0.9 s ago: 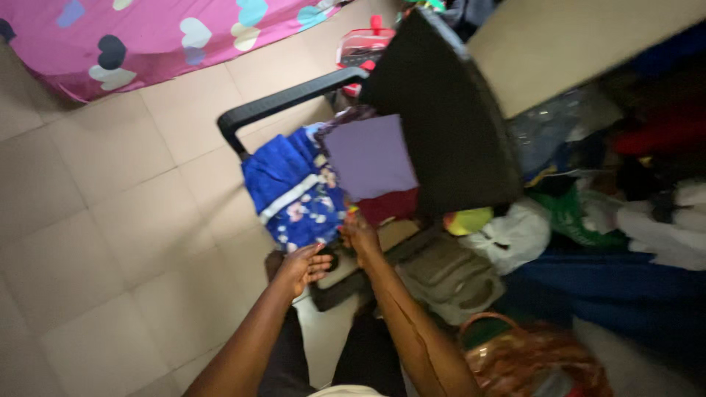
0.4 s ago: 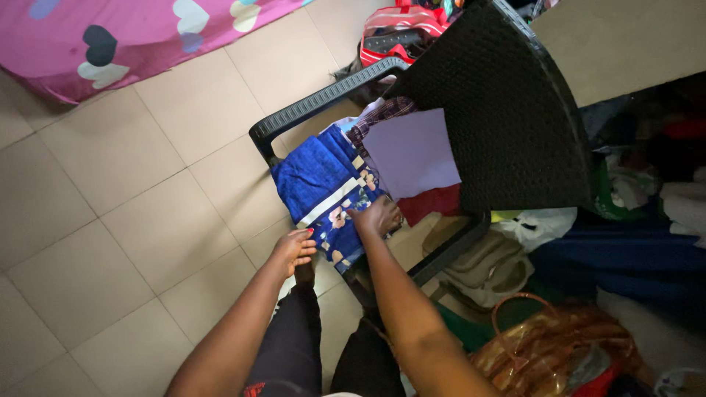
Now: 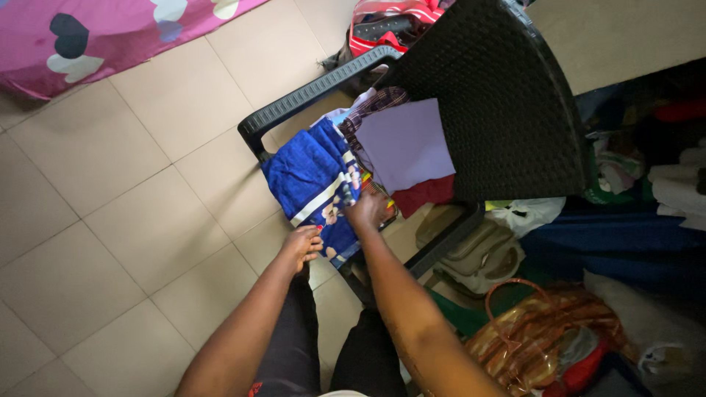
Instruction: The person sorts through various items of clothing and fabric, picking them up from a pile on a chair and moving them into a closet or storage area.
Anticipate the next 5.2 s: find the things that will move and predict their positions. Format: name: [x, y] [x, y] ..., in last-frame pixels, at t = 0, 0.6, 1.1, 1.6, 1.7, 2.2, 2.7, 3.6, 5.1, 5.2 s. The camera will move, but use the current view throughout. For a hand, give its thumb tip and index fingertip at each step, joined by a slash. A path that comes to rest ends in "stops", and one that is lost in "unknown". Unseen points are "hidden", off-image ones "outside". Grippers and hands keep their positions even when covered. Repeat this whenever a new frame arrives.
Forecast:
folded blue floral towel: [317, 193] [312, 201] [312, 215] [254, 233] [252, 233] [268, 237] [276, 226] [276, 289] hidden hidden
folded red and yellow checked cloth: [377, 198] [377, 198] [377, 198] [334, 188] [333, 186] [334, 188] [307, 177] [263, 218] [378, 260] [388, 282]
folded brown patterned cloth: hidden hidden hidden hidden hidden hidden [347, 179] [343, 178] [285, 245] [294, 251]
left hand: [322, 226]/[322, 226] [305, 214]/[306, 215] [284, 212]/[295, 210] [245, 245]/[250, 231] [244, 247]/[248, 230] [264, 247]/[266, 230] [267, 214]/[277, 213] [237, 249]/[242, 229] [258, 247]/[274, 236] [257, 256]/[273, 247]
right hand: [341, 211]/[363, 197] [334, 223]/[351, 201] [343, 225]/[335, 223] [372, 209]/[382, 210] [371, 204]/[370, 207] [354, 209]/[353, 212] [324, 220]/[331, 224] [368, 197]/[367, 199] [413, 222]/[389, 215] [414, 237]/[388, 226]

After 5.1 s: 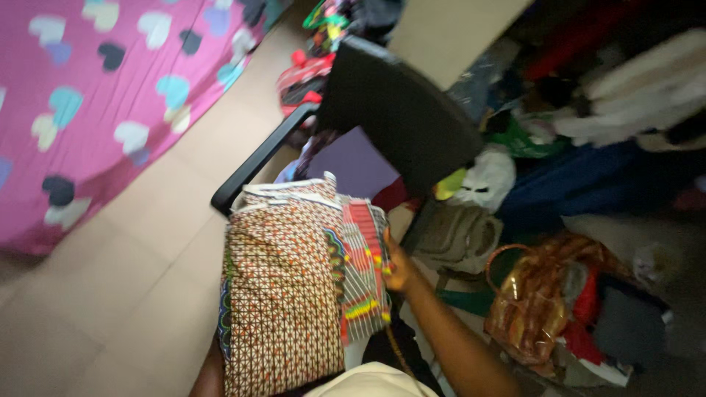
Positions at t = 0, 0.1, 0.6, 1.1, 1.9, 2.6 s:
folded blue floral towel: hidden hidden hidden [516, 330] [532, 107] [535, 90]
folded red and yellow checked cloth: [362, 270] [375, 285] [480, 327] [579, 309] [578, 100] [554, 73]
folded brown patterned cloth: [282, 289] [291, 290] [404, 292] [538, 270] [575, 61] [551, 43]
left hand: [263, 302]/[275, 290] [264, 310]/[277, 299] [361, 289]/[367, 285] [500, 252]/[493, 255] [524, 166]/[502, 161] [511, 244]/[500, 233]
right hand: [387, 231]/[367, 234] [391, 243]/[369, 243] [463, 285]/[432, 271] [541, 292]/[519, 285] [559, 86]/[548, 87] [498, 177]/[492, 173]

